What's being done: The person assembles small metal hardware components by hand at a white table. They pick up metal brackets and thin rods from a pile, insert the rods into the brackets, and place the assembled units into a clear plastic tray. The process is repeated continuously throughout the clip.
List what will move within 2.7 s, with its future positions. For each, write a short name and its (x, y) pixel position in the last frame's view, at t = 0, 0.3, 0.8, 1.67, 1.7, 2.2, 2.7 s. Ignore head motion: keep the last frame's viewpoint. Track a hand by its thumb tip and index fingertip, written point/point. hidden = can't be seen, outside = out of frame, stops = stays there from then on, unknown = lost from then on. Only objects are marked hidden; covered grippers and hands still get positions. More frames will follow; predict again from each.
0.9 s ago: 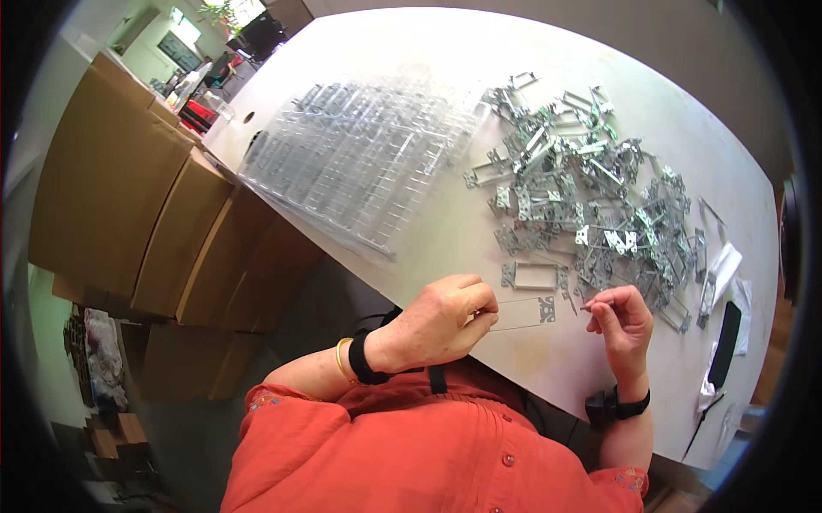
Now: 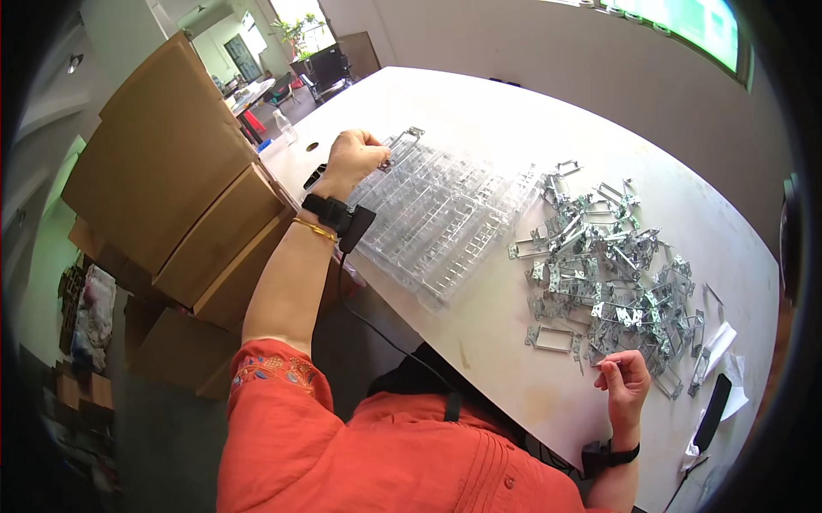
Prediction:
rectangular metal bracket: (401, 149) (406, 150) (413, 152) (418, 160) stops
left hand: (385, 151)/(382, 154) (395, 154)/(394, 155) (398, 158)/(398, 159) (403, 164)/(399, 164) stops

